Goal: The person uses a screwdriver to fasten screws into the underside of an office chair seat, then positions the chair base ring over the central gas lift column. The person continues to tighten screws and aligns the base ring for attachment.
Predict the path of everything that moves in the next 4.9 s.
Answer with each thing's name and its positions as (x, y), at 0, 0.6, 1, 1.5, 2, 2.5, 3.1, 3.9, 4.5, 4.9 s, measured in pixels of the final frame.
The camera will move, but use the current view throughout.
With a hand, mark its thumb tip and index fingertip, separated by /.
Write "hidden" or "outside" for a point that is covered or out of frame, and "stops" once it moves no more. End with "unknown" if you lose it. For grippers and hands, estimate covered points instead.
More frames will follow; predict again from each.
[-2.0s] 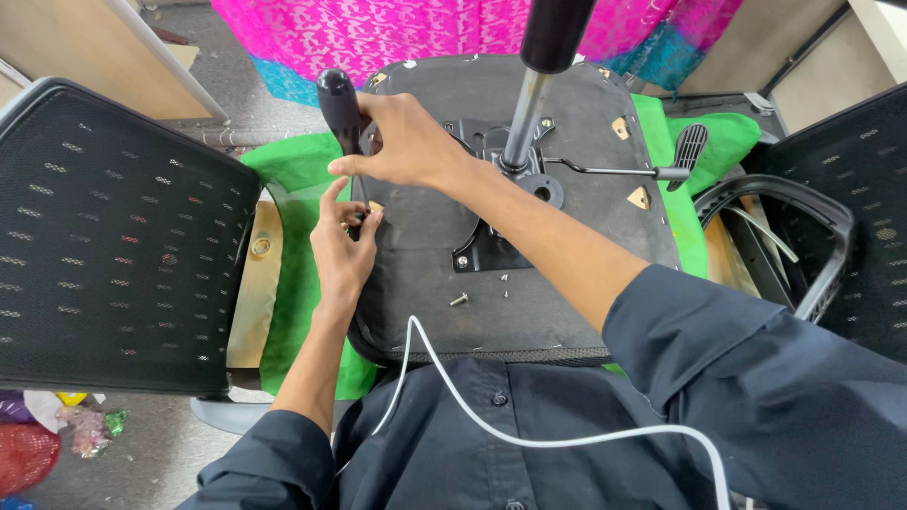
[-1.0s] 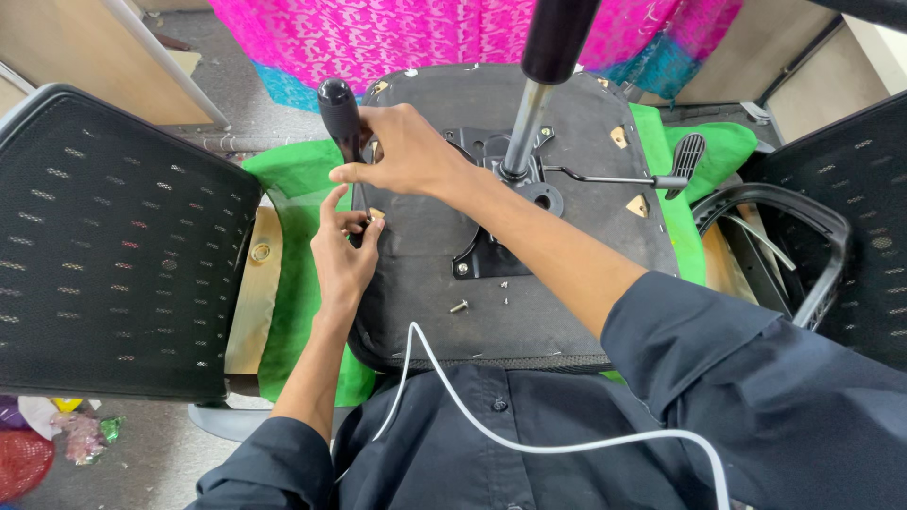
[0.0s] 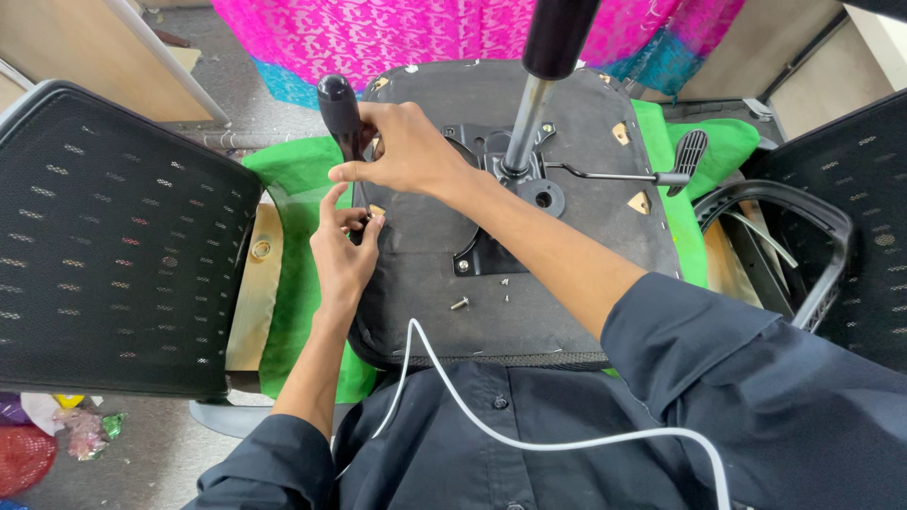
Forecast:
left hand: (378, 218)/(343, 184) (382, 221)/(344, 183) (381, 222)/(345, 185) (381, 222)/(345, 186) (383, 219)/(348, 186) (374, 200)/(366, 193) (368, 182)/(340, 148) (365, 176)/(339, 155) stops

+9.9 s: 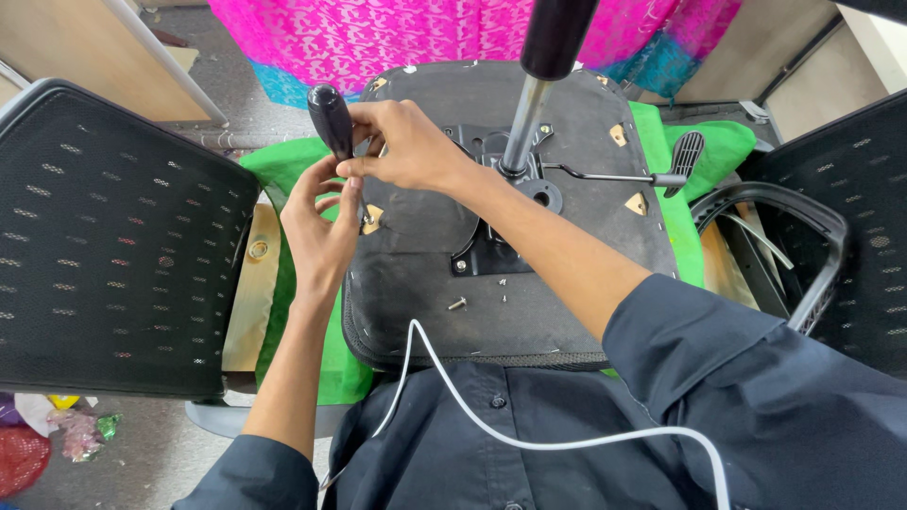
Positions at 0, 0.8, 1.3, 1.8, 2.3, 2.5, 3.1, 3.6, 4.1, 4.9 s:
black-handled screwdriver: (342, 147) (337, 146) (326, 145) (326, 158) (351, 143) (355, 153) (519, 190) (659, 226) (797, 259) (717, 200)
left hand: (355, 179)/(338, 154) (356, 176)/(334, 156) (347, 169)/(340, 152) (360, 158)/(361, 164) (358, 170)/(358, 162) (366, 165)/(362, 140) (529, 208)/(534, 173) (656, 256)/(675, 217) (676, 236)/(700, 204) (498, 163)/(507, 147)
right hand: (339, 172)/(331, 138) (344, 175)/(331, 136) (362, 166)/(354, 122) (460, 163)/(458, 120) (569, 161)/(580, 116) (603, 177)/(617, 137) (660, 221)/(670, 190) (680, 246)/(706, 196) (797, 263)/(834, 239) (716, 196)/(744, 171)

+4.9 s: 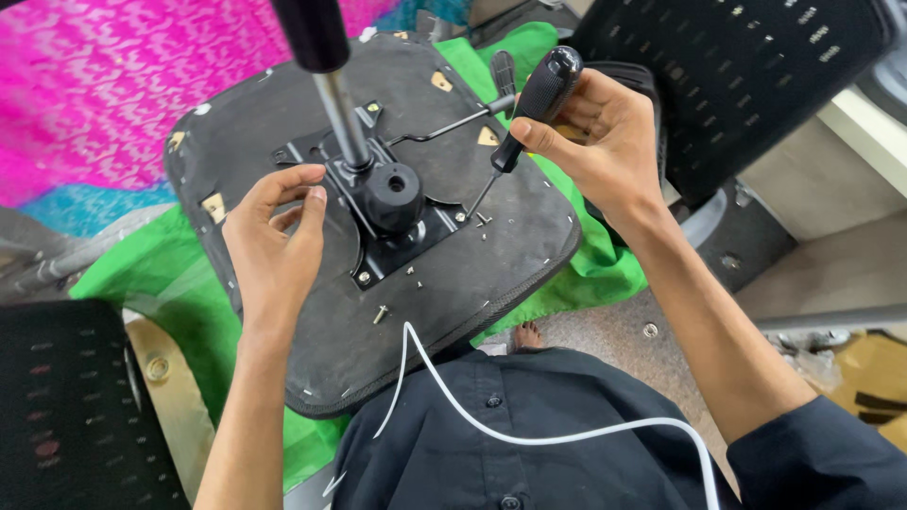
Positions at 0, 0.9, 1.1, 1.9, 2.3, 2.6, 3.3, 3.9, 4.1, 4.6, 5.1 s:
black-handled screwdriver: (520, 130) (286, 190) (212, 199) (139, 222) (133, 213) (132, 222) (133, 231) (126, 224) (125, 224) (117, 231) (125, 230)
silver screw: (243, 289) (243, 289) (243, 289) (243, 289) (243, 289) (223, 282) stops
left hand: (318, 190)/(318, 170) (201, 312)/(198, 284) (262, 311)/(202, 296) (275, 314)/(210, 307) (208, 286)/(162, 260) (176, 239)/(131, 231) (167, 247)/(139, 242) (158, 244)/(131, 234) (162, 246)/(123, 231) (158, 250)/(115, 237) (158, 247)/(128, 236)
right hand: (515, 128)/(528, 93) (276, 193)/(280, 137) (190, 202)/(200, 154) (113, 237)/(107, 189) (101, 227)/(101, 179) (97, 246)/(119, 180) (128, 262)/(139, 215) (119, 250)/(84, 193) (122, 249)/(96, 199) (120, 249)/(88, 193) (125, 255)/(104, 206)

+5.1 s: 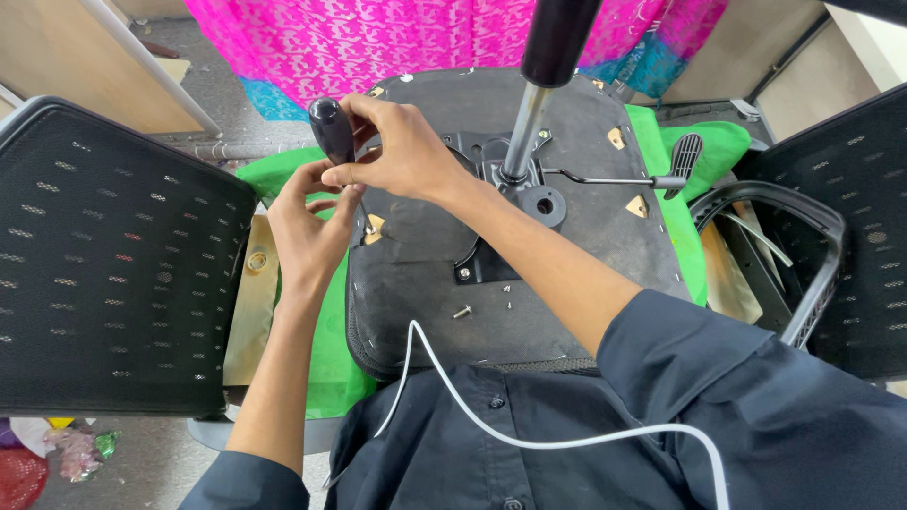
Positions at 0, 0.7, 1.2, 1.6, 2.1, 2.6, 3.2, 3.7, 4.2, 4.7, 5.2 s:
right hand: (333, 178)/(339, 131) (337, 177)/(331, 132) (342, 177)/(329, 125) (341, 176)/(327, 126) (340, 178)/(340, 142) (342, 178)/(333, 136) (342, 182)/(334, 140) (340, 187)/(328, 140) (340, 185)/(330, 136) (340, 177)/(321, 125) (337, 180)/(321, 135)

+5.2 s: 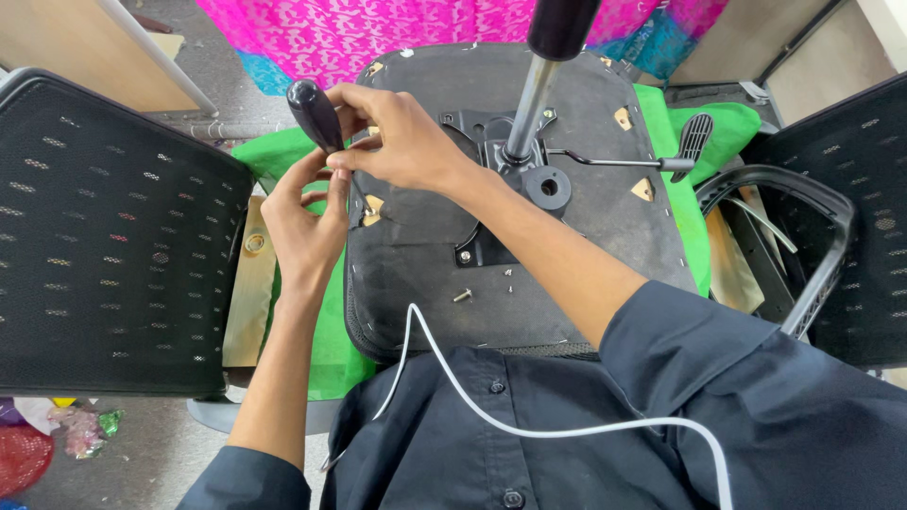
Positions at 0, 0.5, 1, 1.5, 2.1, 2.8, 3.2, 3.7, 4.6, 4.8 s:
left hand: (345, 168)/(333, 143) (354, 177)/(330, 145) (348, 172)/(335, 143) (347, 174)/(330, 150) (351, 177)/(329, 143) (352, 175)/(328, 148) (348, 176)/(329, 150) (350, 176)/(333, 156) (360, 196)/(349, 182) (355, 222)/(356, 197)
right hand: (331, 162)/(314, 114) (332, 168)/(325, 122) (334, 170)/(318, 119) (336, 169)/(327, 120) (336, 170)/(324, 122) (332, 171)/(324, 125) (332, 174)/(323, 124) (333, 178)/(324, 125) (327, 172)/(322, 125) (332, 169)/(333, 116)

